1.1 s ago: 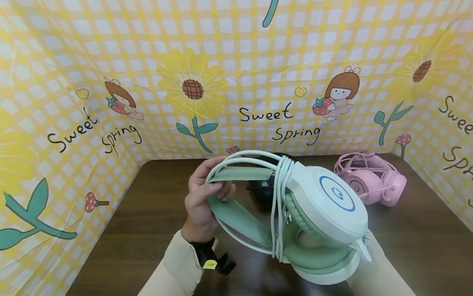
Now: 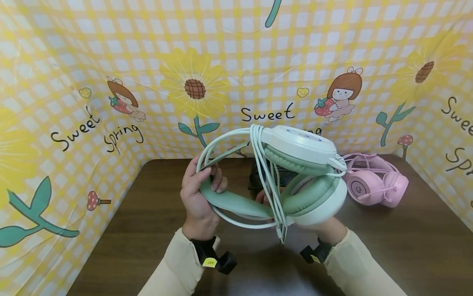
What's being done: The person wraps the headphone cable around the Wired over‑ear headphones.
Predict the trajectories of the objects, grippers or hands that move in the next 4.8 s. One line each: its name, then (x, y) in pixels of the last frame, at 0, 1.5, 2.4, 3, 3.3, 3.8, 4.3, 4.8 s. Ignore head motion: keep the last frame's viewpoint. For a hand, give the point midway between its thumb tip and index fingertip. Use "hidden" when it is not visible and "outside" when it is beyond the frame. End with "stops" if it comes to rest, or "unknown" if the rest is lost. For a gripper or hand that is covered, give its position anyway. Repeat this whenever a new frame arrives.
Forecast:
mint green wired over-ear headphones: (272, 177) (242, 161) (240, 167) (246, 185) (249, 200) (256, 213) (262, 223) (268, 229)
left hand: (204, 160) (179, 152) (194, 155) (213, 163) (224, 172) (235, 181) (245, 190) (246, 192)

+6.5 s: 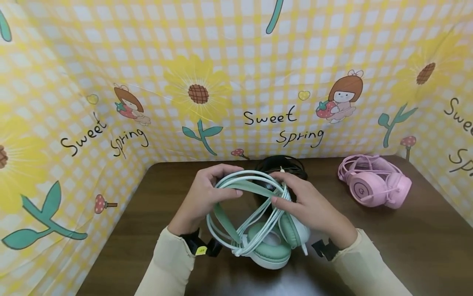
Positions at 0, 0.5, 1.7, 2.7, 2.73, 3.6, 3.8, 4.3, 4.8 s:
mint green wired over-ear headphones: (259, 219) (255, 228) (249, 208) (217, 209) (216, 209) (205, 199) (202, 196) (198, 194) (196, 191)
left hand: (235, 181) (232, 187) (203, 205) (177, 198) (176, 197) (170, 183) (170, 181) (168, 179) (168, 176)
right hand: (261, 186) (259, 198) (261, 174) (232, 184) (232, 184) (222, 182) (220, 182) (215, 181) (213, 178)

